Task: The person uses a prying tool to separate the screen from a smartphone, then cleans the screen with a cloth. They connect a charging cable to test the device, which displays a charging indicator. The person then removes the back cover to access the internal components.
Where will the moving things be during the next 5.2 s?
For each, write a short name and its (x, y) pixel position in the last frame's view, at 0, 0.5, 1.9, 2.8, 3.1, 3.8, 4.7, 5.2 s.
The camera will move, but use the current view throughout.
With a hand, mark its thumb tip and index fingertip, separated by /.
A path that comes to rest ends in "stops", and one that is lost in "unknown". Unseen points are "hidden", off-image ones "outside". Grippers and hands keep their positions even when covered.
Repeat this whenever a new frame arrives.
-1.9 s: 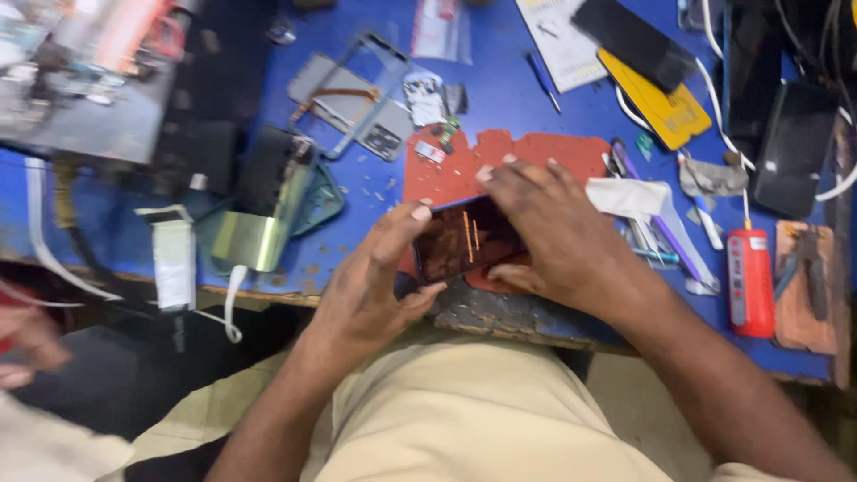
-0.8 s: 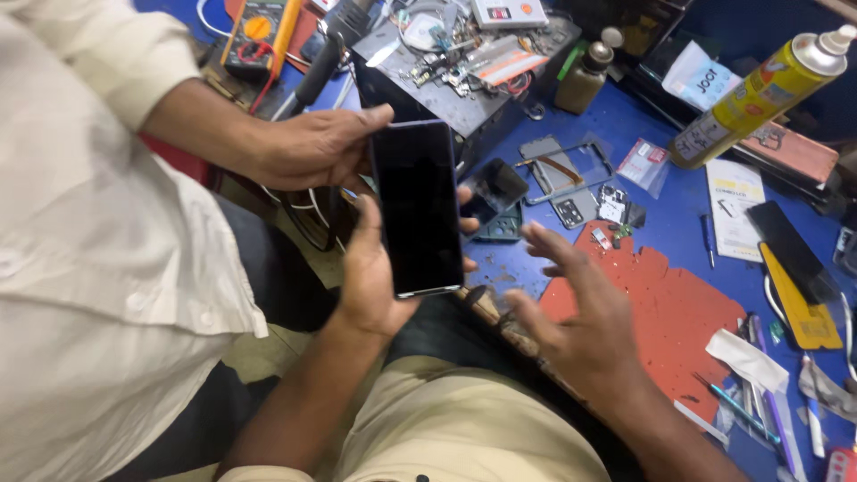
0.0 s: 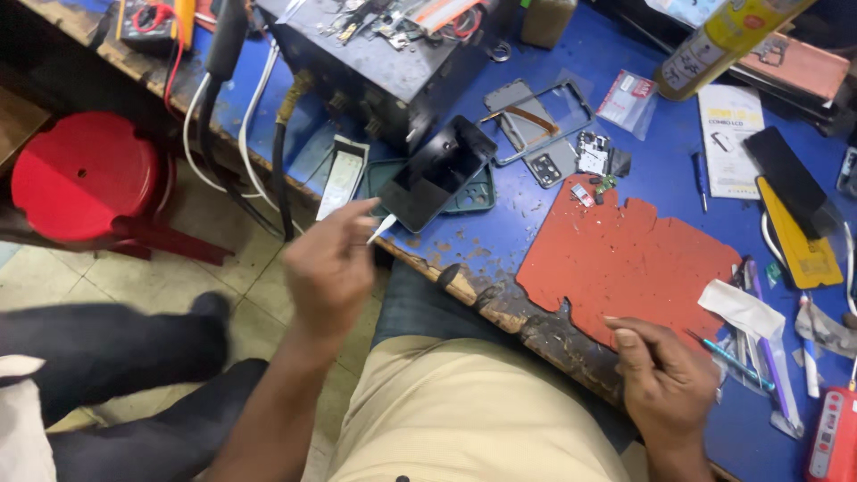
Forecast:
black Realme smartphone: (438, 173) (448, 161) (444, 173) (466, 195) (462, 195) (466, 198) (470, 193) (472, 189)
left hand: (367, 213)/(359, 196) (465, 189)/(448, 127) (438, 222)/(406, 158) (457, 238)/(417, 174) (456, 241)/(414, 175) (455, 243)/(412, 176) (449, 241)/(408, 171) (453, 238)/(412, 169)
right hand: (624, 328)/(621, 318) (590, 334)/(592, 320) (529, 293)/(525, 278) (502, 223)/(491, 223) (493, 218)/(484, 222) (496, 224)/(491, 228) (496, 219)/(494, 224) (501, 216)/(500, 222)

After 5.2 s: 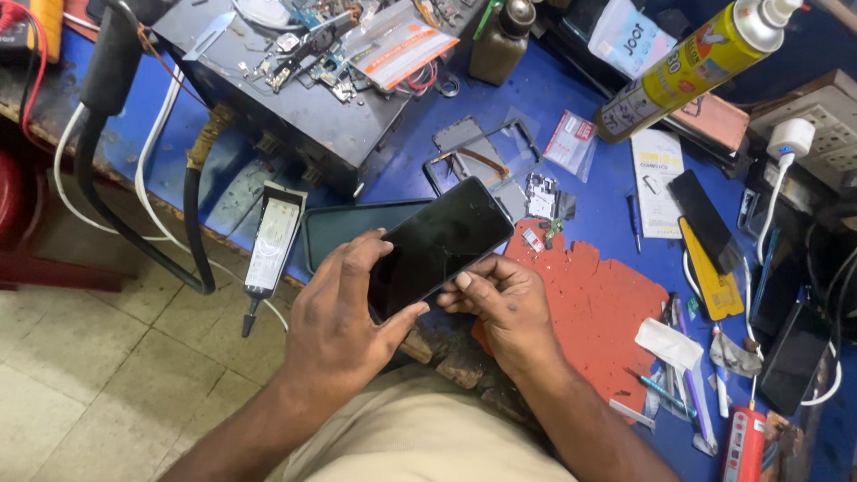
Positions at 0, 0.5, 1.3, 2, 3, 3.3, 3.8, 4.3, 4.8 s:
black Realme smartphone: (437, 246) (437, 249) (426, 251) (419, 254) (423, 248) (424, 241) (405, 230) (389, 226) (389, 226)
left hand: (423, 310)/(383, 242) (428, 308)/(391, 241) (432, 306)/(395, 239) (431, 310)/(390, 251) (437, 305)/(396, 253) (431, 297)/(393, 248) (416, 280)/(384, 231) (217, 278)/(211, 266) (138, 28)/outside
right hand: (466, 275)/(464, 280) (465, 277)/(463, 279) (466, 276)/(460, 277) (467, 276)/(459, 277) (470, 273)/(460, 275) (478, 277)/(465, 273) (528, 338)/(518, 332) (577, 353)/(567, 343) (544, 331)/(543, 315)

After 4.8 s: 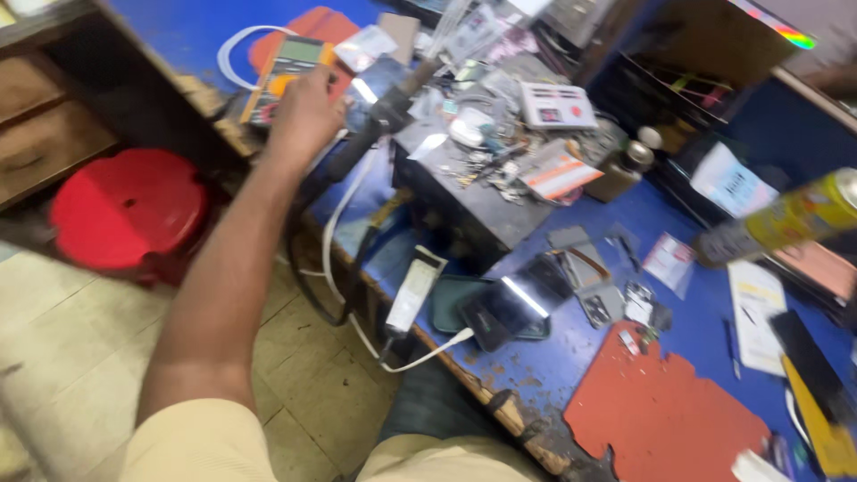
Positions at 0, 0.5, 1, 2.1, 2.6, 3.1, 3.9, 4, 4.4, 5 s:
backless smartphone with exposed battery: (372, 91) (306, 80) (231, 68) hidden (347, 379) (715, 456) (785, 476) (791, 480) (773, 453) (732, 480)
left hand: (346, 96)/(330, 74) (389, 67)/(378, 38) (242, 28)/outside (140, 142)/(115, 122) (363, 379)/(366, 361) (668, 450)/(672, 422) (714, 447)/(698, 404) (728, 452)/(714, 403) (674, 379)/(703, 374) (641, 389)/(680, 453)
right hand: (614, 422)/(615, 406) (738, 440)/(635, 336) (478, 387)/(459, 350) (263, 168)/(257, 141) (504, 465)/(495, 418) outside/(652, 464) outside/(680, 475) outside/(692, 479) outside/(687, 471) (723, 453)/(735, 430)

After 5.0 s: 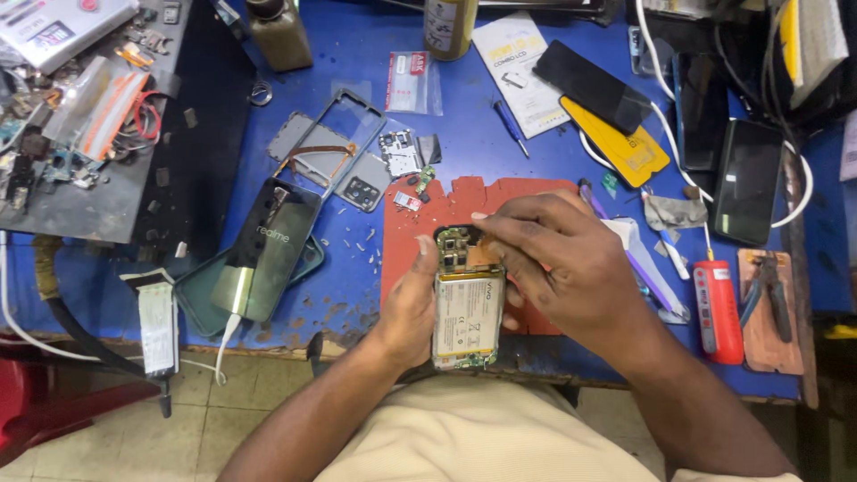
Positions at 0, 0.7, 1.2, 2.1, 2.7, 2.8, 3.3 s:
backless smartphone with exposed battery: (469, 297) (467, 302) (466, 299) (449, 292) (452, 283) (450, 284) (442, 276)
left hand: (419, 238)/(503, 259) (444, 250)/(495, 262) (487, 271)/(497, 258) (458, 245)/(474, 238) (457, 237)/(472, 237) (456, 238)/(471, 236) (451, 227)/(463, 223)
right hand: (502, 247)/(489, 222) (490, 263)/(492, 225) (491, 253)/(493, 213) (500, 247)/(476, 209) (497, 277)/(474, 247) (493, 279)/(471, 244) (483, 276)/(465, 244)

